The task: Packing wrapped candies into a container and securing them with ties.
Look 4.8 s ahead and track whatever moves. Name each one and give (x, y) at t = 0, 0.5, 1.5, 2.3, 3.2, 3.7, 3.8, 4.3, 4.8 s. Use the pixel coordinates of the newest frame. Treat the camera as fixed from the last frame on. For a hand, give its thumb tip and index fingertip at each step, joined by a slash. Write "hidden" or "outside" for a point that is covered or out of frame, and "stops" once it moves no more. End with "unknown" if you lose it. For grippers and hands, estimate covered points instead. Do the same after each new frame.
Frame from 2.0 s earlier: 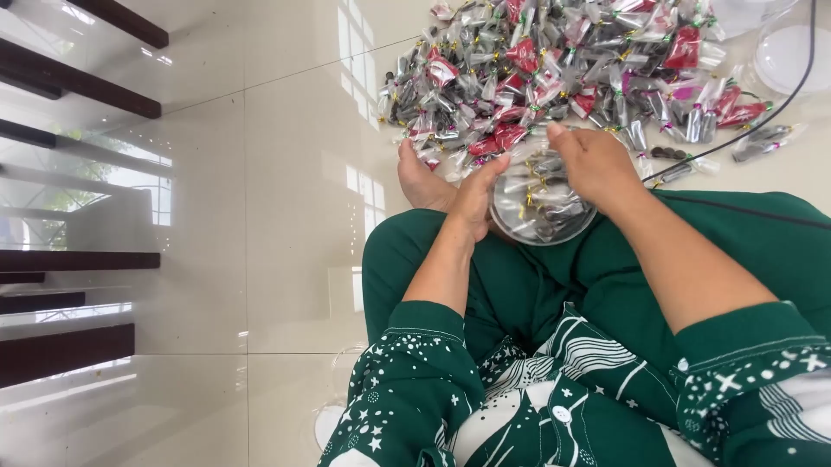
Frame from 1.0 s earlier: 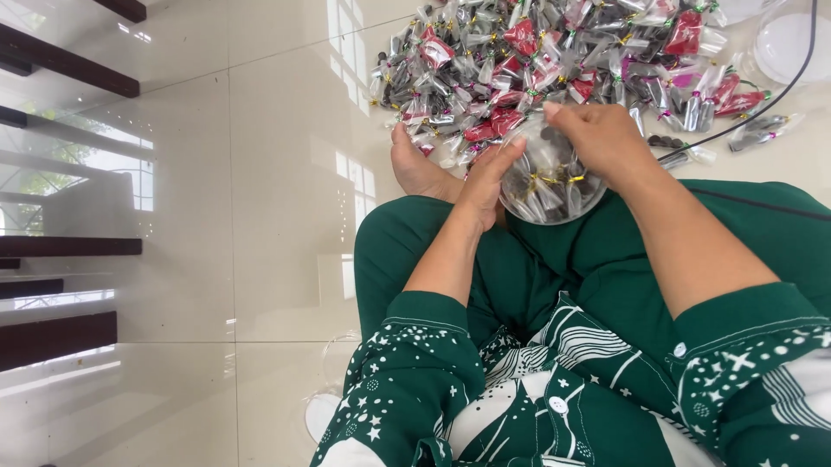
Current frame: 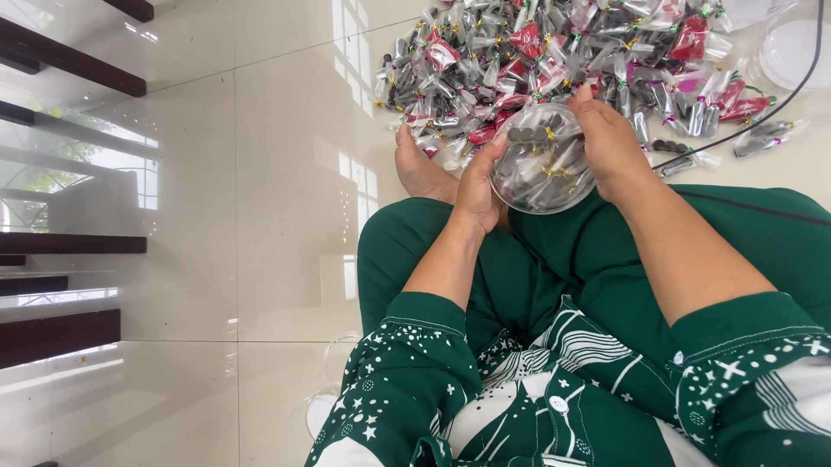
clear round lidded container of candies: (544, 160) (538, 153) (540, 161) (538, 172) (555, 141) (554, 131) (556, 131) (533, 116) (538, 136)
left hand: (503, 133)/(514, 137) (500, 133)/(504, 140) (487, 137)/(517, 141) (488, 146)/(508, 152) (495, 96)/(522, 120) (488, 84)/(540, 123) (495, 98)/(528, 116) (487, 95)/(497, 94) (499, 113)/(508, 97)
right hand: (578, 83)/(563, 105) (575, 96)/(565, 116) (573, 100)/(567, 132) (563, 114)/(560, 137) (603, 90)/(577, 100) (592, 95)/(565, 97) (588, 96)/(563, 95) (590, 78)/(572, 76) (582, 82)/(569, 98)

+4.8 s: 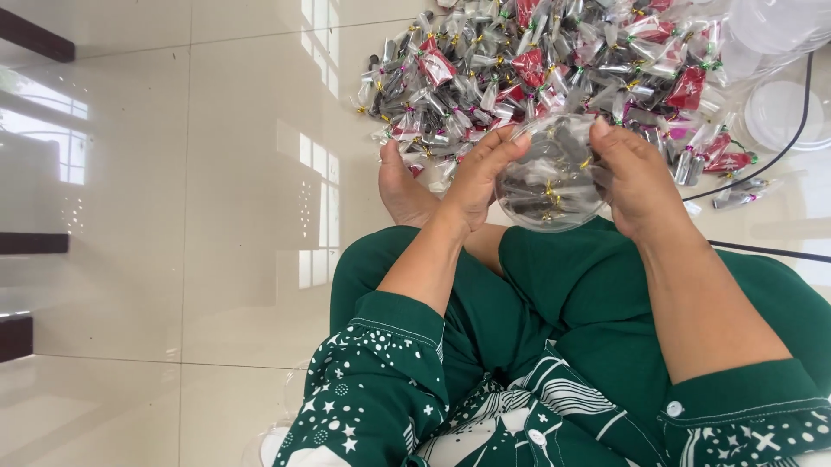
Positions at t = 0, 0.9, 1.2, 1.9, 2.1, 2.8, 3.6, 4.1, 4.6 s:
clear round lidded container of candies: (552, 173) (551, 191) (548, 184) (519, 184) (521, 181) (530, 183) (534, 192) (538, 197) (523, 168)
left hand: (519, 145)/(524, 129) (529, 158)/(522, 164) (516, 148)/(514, 157) (482, 164)/(498, 166) (488, 170)/(494, 168) (505, 169)/(511, 167) (518, 160)/(527, 161) (539, 192)/(529, 177) (531, 183)/(514, 151)
right hand: (604, 128)/(586, 140) (575, 139)/(572, 161) (590, 128)/(571, 154) (478, 215)/(497, 141) (490, 179)/(524, 125) (530, 148)/(535, 122) (526, 154)/(516, 135) (566, 123)/(545, 151) (542, 136)/(553, 112)

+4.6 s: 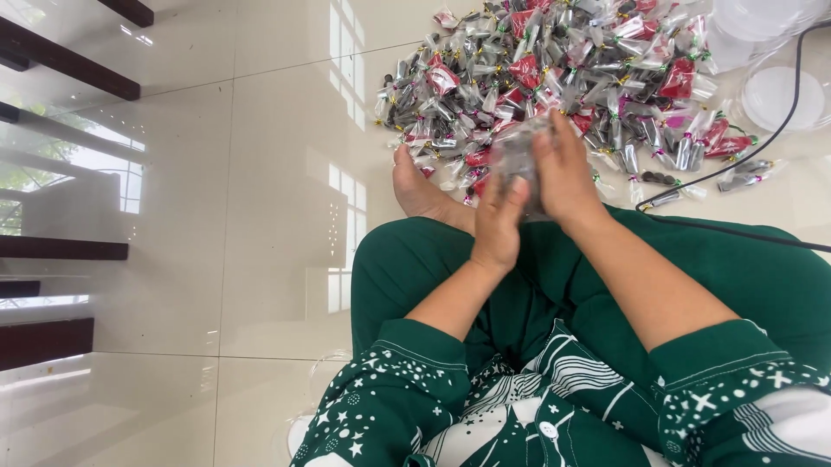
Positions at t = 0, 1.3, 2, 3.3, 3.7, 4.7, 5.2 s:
clear round lidded container of candies: (523, 169) (558, 180) (566, 187) (538, 183) (543, 199) (546, 157) (538, 158)
left hand: (530, 183)/(514, 153) (506, 176)/(514, 171) (544, 185)/(534, 168) (491, 155)/(506, 160) (512, 154)/(520, 159) (535, 119)/(529, 112) (511, 118)/(518, 111)
right hand: (539, 136)/(550, 111) (587, 105)/(585, 150) (583, 100)/(580, 135) (602, 126)/(565, 144) (571, 128)/(561, 148) (574, 79)/(561, 112) (568, 84)/(573, 135)

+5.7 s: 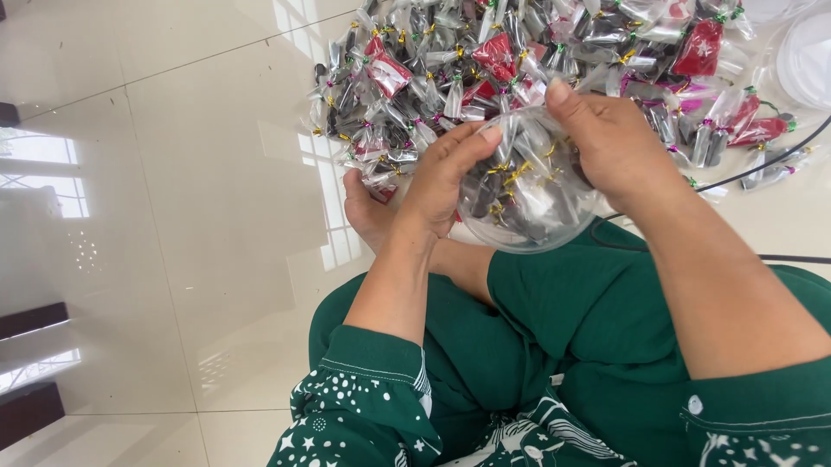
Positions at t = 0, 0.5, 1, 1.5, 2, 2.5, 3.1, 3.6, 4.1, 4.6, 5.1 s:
clear round lidded container of candies: (527, 180) (522, 178) (512, 153) (516, 149) (515, 151) (520, 165) (520, 171) (519, 167) (519, 171) (524, 153) (517, 130)
left hand: (488, 137)/(502, 128) (492, 140)/(501, 127) (453, 114)/(471, 115) (463, 117)/(480, 106) (461, 117)/(476, 131) (481, 126)/(491, 117) (483, 128)/(497, 128) (484, 123)/(494, 127) (500, 126)/(499, 128) (484, 112)/(493, 119) (458, 100)/(472, 118)
right hand: (558, 88)/(552, 138) (548, 110)/(531, 121) (573, 81)/(561, 95) (597, 79)/(556, 104) (585, 87)/(551, 118) (586, 83)/(547, 107) (541, 99)/(543, 126) (534, 106)/(537, 117) (548, 96)/(534, 109) (574, 76)/(541, 94) (598, 74)/(549, 77)

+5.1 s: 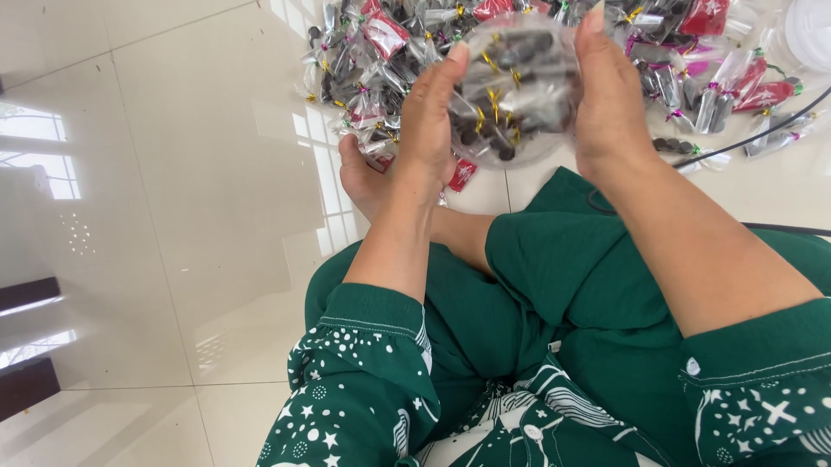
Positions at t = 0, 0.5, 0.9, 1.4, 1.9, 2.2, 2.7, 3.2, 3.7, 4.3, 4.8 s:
clear round lidded container of candies: (514, 91) (503, 92) (500, 100) (515, 100) (533, 86) (544, 84) (485, 107) (496, 86) (483, 94) (504, 88) (501, 92)
left hand: (452, 59)/(467, 80) (446, 68)/(462, 64) (448, 70)/(466, 76) (475, 87)/(495, 84) (523, 116)/(501, 59) (551, 135)/(525, 71) (479, 105)/(477, 54) (455, 107)/(469, 67) (472, 100)/(463, 54) (451, 87)/(485, 62) (461, 94)/(487, 113)
right hand: (600, 25)/(547, 32) (555, 41)/(545, 33) (556, 51)/(538, 71) (490, 119)/(523, 20) (586, 56)/outside (600, 40)/(550, 0) (499, 132)/(498, 20) (512, 127)/(529, 2) (513, 91)/(502, 7) (553, 41)/outside (482, 111)/(511, 18)

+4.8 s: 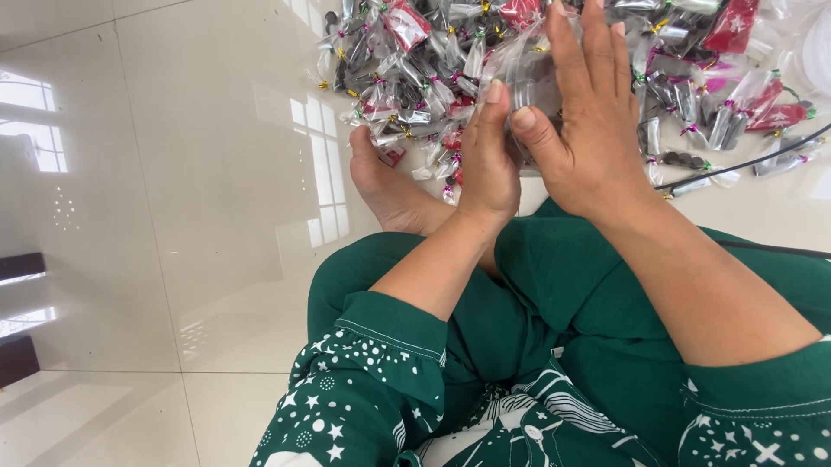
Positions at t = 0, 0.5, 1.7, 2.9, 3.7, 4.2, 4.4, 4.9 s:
clear round lidded container of candies: (535, 96) (531, 97) (531, 98) (525, 92) (522, 78) (530, 77) (522, 81) (514, 74)
left hand: (491, 95)/(516, 117) (490, 98)/(508, 124) (498, 92)/(524, 108) (456, 61)/(497, 62) (450, 73)/(478, 48) (456, 79)/(489, 55) (453, 65)/(497, 43) (441, 70)/(479, 48)
right hand: (515, 115)/(555, 18) (510, 111)/(546, 8) (519, 110)/(545, 17) (514, 159)/(520, 38) (482, 154)/(541, 23) (482, 141)/(540, 24) (491, 172)/(532, 29) (493, 162)/(527, 26)

